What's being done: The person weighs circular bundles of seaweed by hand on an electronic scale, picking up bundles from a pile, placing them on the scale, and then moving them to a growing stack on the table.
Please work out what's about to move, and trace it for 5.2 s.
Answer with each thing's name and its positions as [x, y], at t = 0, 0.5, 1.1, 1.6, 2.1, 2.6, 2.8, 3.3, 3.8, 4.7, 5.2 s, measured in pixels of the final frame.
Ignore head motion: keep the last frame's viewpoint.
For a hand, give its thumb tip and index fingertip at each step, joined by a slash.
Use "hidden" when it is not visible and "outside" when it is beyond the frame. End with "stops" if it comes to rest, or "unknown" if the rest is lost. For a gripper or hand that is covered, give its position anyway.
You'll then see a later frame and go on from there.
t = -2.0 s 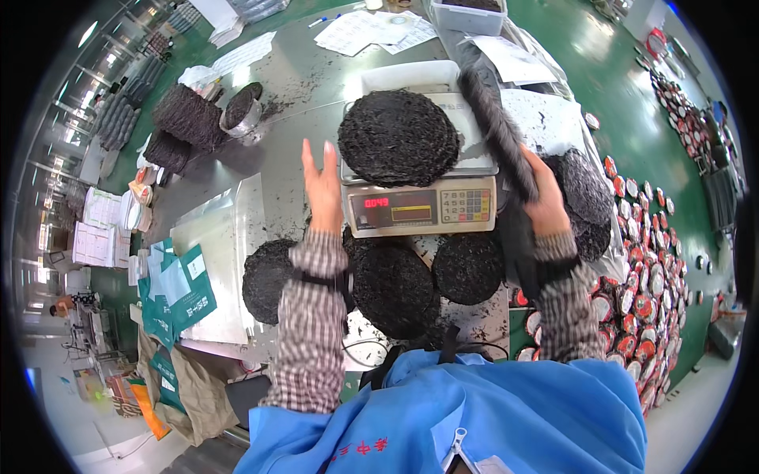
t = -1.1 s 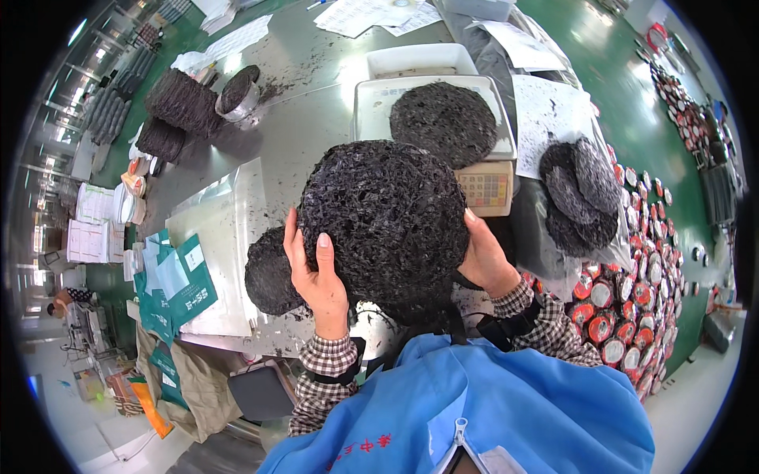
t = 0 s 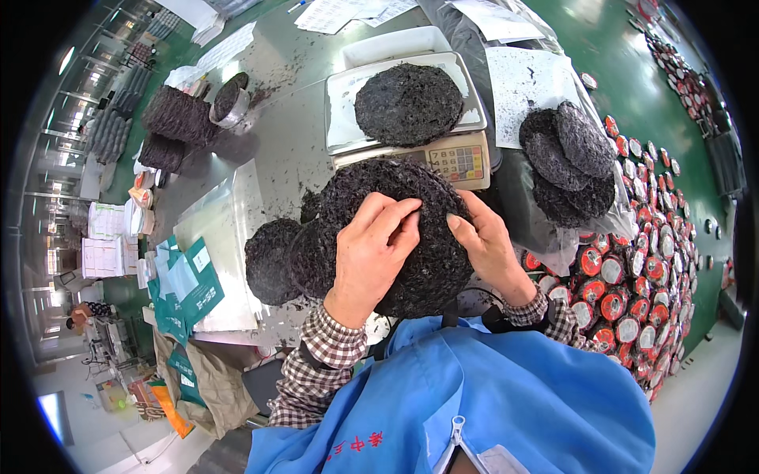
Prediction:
stack of round seaweed cakes: [397, 231] [398, 237] [396, 226] [407, 216] [402, 211] [412, 236] [415, 237] [426, 213] [443, 217] [366, 231] [267, 169]
left hand: [413, 220]/[414, 204] [423, 232]/[422, 226] [436, 229]/[433, 220] [429, 218]/[428, 210] [434, 226]/[437, 218] [436, 232]/[438, 213] [434, 232]/[433, 224] [367, 48]/[374, 41] [393, 203]/[382, 169] [340, 261]/[306, 214] [246, 187]/[235, 195]
right hand: [449, 218]/[440, 195] [454, 229]/[449, 200] [455, 227]/[457, 197] [456, 223]/[456, 194] [459, 219]/[459, 191] [460, 228]/[457, 198] [460, 228]/[455, 202] [494, 201]/[480, 185] [511, 198]/[493, 184] [421, 237]/[419, 193] [408, 239]/[406, 222]

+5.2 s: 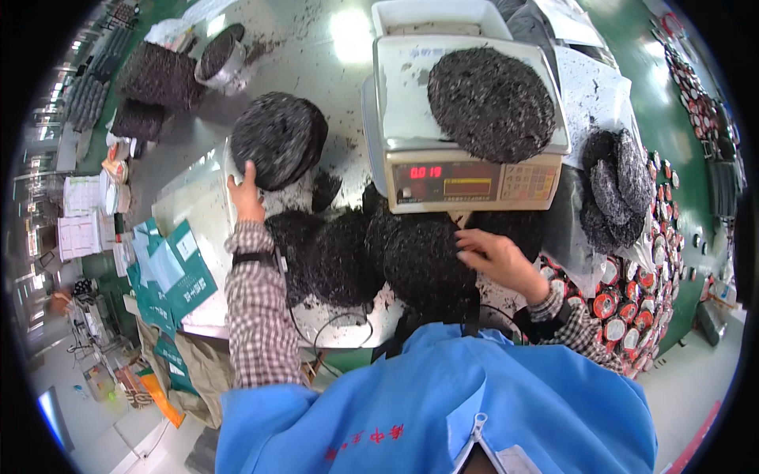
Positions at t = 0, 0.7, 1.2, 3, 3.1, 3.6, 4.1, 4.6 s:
stack of round seaweed cakes: [279, 140] [319, 146] stops
bunch of round seaweed cakes: [427, 261] [452, 297] [471, 297] [531, 245] [524, 253] [529, 271] [537, 273] [518, 305]
purplish round seaweed bundle: hidden hidden hidden [336, 332] [353, 335] [328, 325] [321, 317] [519, 205]
left hand: [251, 163]/[234, 169] [400, 292]/[381, 262] [394, 356]/[379, 332] [298, 406]/[276, 370] [308, 407]/[286, 379] [387, 369]/[348, 368] [412, 345]/[377, 343] [508, 295]/[504, 261]
right hand: [465, 257]/[461, 235] [507, 271]/[488, 257] [539, 278]/[521, 261] [588, 272]/[585, 252] [579, 277]/[575, 257] [573, 291]/[571, 270] [575, 299]/[575, 275] [562, 319]/[560, 304]

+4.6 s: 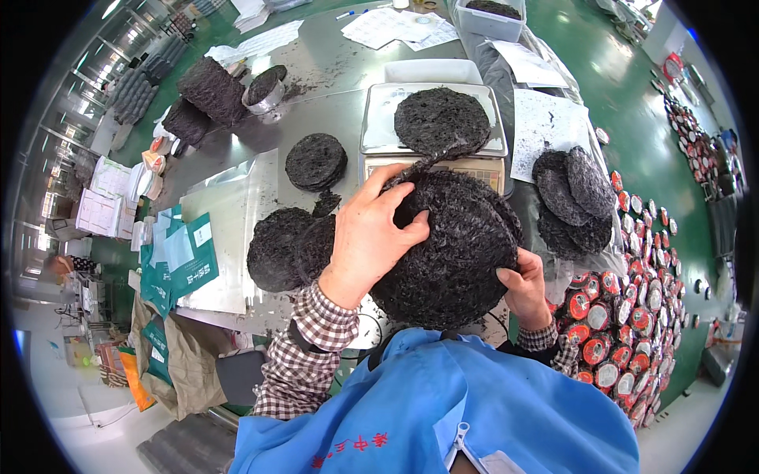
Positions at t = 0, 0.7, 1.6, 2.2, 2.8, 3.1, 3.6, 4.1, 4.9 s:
bunch of round seaweed cakes: [444, 249] [448, 254] [483, 213] [455, 220] [469, 208] [504, 219] [515, 225] [472, 220] [453, 288]
purplish round seaweed bundle: [429, 164] [431, 163] [439, 9] [306, 191] [295, 173] [459, 189] [437, 121] stops
left hand: [419, 217]/[410, 188] [408, 206]/[414, 186] [452, 78]/[439, 52] [234, 231]/[253, 214] [310, 260]/[293, 251] [455, 244]/[433, 221] [380, 132]/[367, 119] [426, 230]/[425, 228] [431, 251]/[435, 237]
right hand: [495, 272]/[489, 257] [507, 256]/[497, 238] [549, 225]/[545, 212] [520, 231]/[516, 216] [526, 234]/[522, 222] [533, 240]/[527, 227] [564, 236]/[578, 212] [524, 232]/[550, 197] [477, 257]/[486, 253]

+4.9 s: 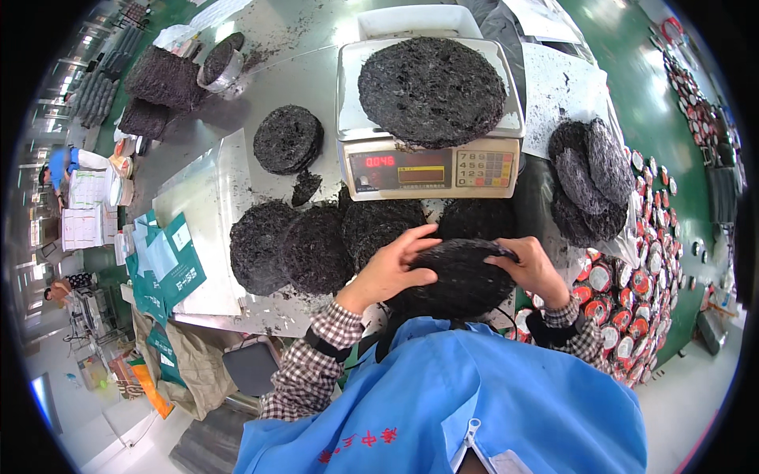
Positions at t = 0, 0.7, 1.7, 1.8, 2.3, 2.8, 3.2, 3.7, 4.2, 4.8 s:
bunch of round seaweed cakes: [457, 276] [415, 273] [415, 273] [415, 273] [415, 273] [415, 273] [415, 273] [415, 273] [415, 273] hidden
purplish round seaweed bundle: [432, 92] [432, 92] [432, 92] [432, 86] [399, 154] [376, 190] [320, 182] [199, 173] [239, 168] [239, 168]
bunch of round seaweed cakes: [261, 246] [261, 246] [261, 246] [261, 246] [261, 246] [261, 246] [261, 246] [261, 246] [267, 252] [450, 213]
left hand: [434, 260]/[437, 238] [287, 204]/[289, 196] [331, 49]/[339, 56] [356, 58]/[363, 67] [345, 169]/[316, 142] [328, 217]/[298, 183] [269, 198]/[259, 185] [191, 199]/[180, 198] [256, 241]/[239, 234] [468, 302]/[447, 242]
right hand: [487, 261]/[497, 253] [445, 240]/[447, 196] [488, 99]/[506, 69] [483, 75]/[490, 68] [468, 108]/[472, 84] [440, 122]/[443, 116] [393, 54]/[392, 46] [350, 175]/[349, 161] [357, 245]/[354, 243] [511, 255]/[465, 224]

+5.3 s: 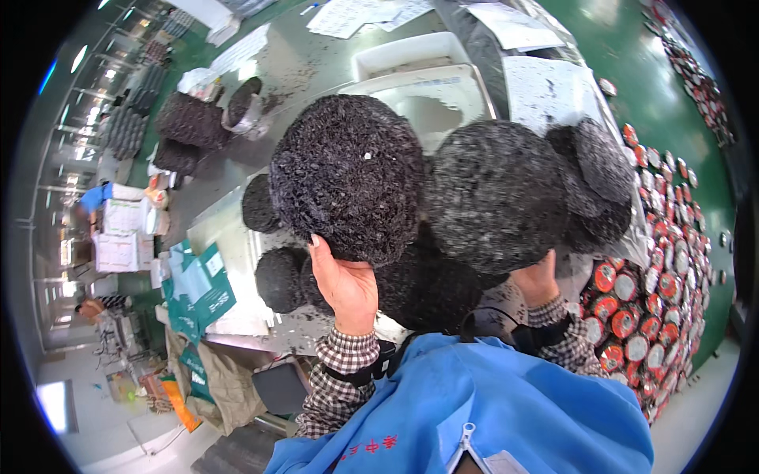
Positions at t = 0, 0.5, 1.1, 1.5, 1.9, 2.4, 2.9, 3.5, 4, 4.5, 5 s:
bunch of round seaweed cakes: [496, 196] [531, 186] [523, 182] [515, 191] [529, 187] [535, 175] [530, 178] [566, 176] [547, 146] [524, 114] [494, 81]
round dark seaweed cake: [347, 178] [383, 143] [400, 139] [400, 139] [400, 139] [374, 51] [394, 146] [406, 116] [406, 116] [406, 116] hidden
round dark seaweed cake: hidden hidden hidden hidden hidden hidden hidden [454, 200] [512, 199] outside hidden
left hand: [313, 239]/[326, 208] [348, 163]/[319, 154] [399, 141]/[399, 136] [402, 144]/[397, 143] [347, 63]/[346, 44] [327, 70]/[345, 49] [375, 174]/[398, 154] [392, 193]/[387, 158] [458, 192]/[460, 178] [403, 207]/[402, 192] [401, 136]/[378, 124]
right hand: [542, 233]/[521, 218] [567, 235]/[548, 213] [567, 227]/[548, 206] [561, 226]/[543, 208] [576, 231]/[557, 209] [582, 226]/[562, 205] [553, 222]/[549, 198] [579, 218]/[578, 200] [568, 207]/[562, 191] [432, 7]/outside [540, 122]/[516, 108]

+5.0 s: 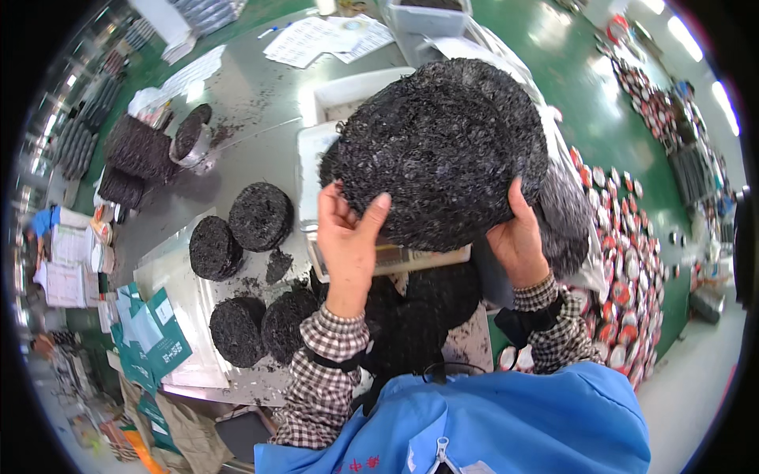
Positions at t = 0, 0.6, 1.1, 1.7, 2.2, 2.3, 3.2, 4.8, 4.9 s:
bunch of round seaweed cakes: [474, 136] [528, 259] [516, 274] [537, 256] [503, 247] [501, 245] [412, 211] [453, 310] [457, 308]
round dark seaweed cake: [421, 166] [452, 220] [452, 220] [452, 220] [452, 220] [452, 220] hidden hidden hidden
purplish round seaweed cake: hidden hidden hidden [358, 269] [368, 283] [372, 288] [383, 182] stops
left hand: [379, 197]/[351, 180] [508, 343]/[525, 277] [493, 369]/[507, 307] [293, 318]/[284, 288] [299, 336]/[288, 304] [301, 336]/[280, 303] [308, 144]/[313, 138] [376, 355]/[373, 324] [375, 362]/[378, 329]
right hand: [518, 180]/[492, 163] [527, 332]/[529, 274] [513, 345]/[520, 285] [554, 302]/[559, 303] [522, 295]/[531, 269] [522, 300]/[532, 273] [464, 213]/[480, 179] [489, 297]/[485, 271] [493, 297]/[491, 270]

